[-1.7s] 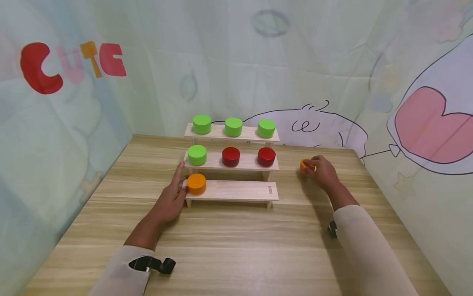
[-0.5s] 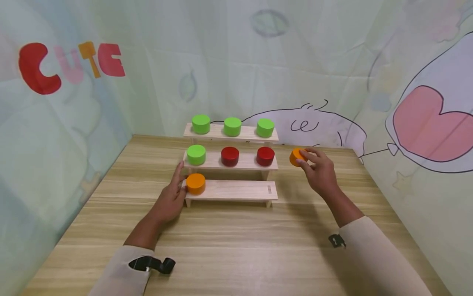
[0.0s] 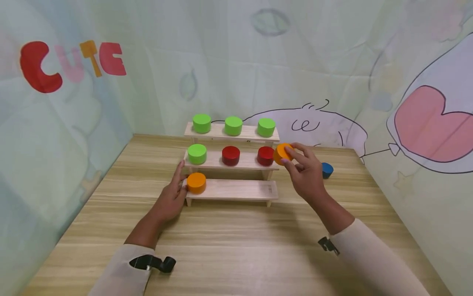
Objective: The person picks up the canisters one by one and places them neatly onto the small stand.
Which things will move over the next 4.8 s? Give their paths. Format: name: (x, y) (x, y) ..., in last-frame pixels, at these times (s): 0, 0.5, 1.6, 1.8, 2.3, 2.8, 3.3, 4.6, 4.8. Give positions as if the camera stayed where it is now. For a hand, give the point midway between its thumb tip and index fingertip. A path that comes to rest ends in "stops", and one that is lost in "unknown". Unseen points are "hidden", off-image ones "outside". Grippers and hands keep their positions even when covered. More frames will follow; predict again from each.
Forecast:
orange round canister: (284, 154) (261, 161) (231, 182) (230, 183) stops
right hand: (274, 153) (253, 159) (222, 179) (220, 181) (219, 183) (219, 184) (227, 183) (284, 167) (294, 163)

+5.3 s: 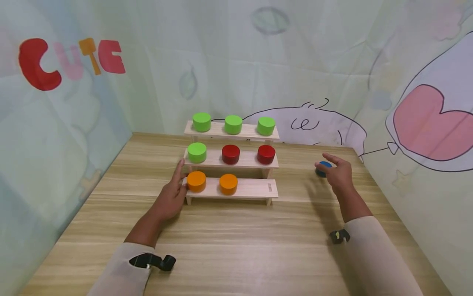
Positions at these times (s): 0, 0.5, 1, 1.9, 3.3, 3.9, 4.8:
blue round canister: (323, 169) (323, 169) (324, 169) (323, 168) (322, 155) (306, 153) (283, 161)
right hand: (310, 158) (314, 161) (314, 165) (314, 167) (313, 154) (297, 152) (274, 161)

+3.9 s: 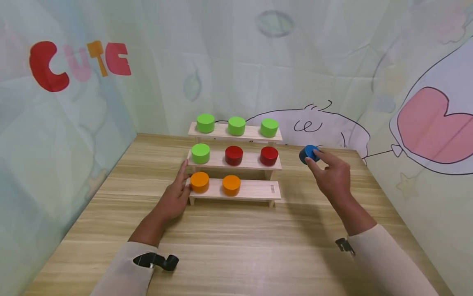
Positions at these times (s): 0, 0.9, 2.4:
blue round canister: (310, 155) (286, 162) (269, 183)
right hand: (300, 154) (277, 163) (259, 184)

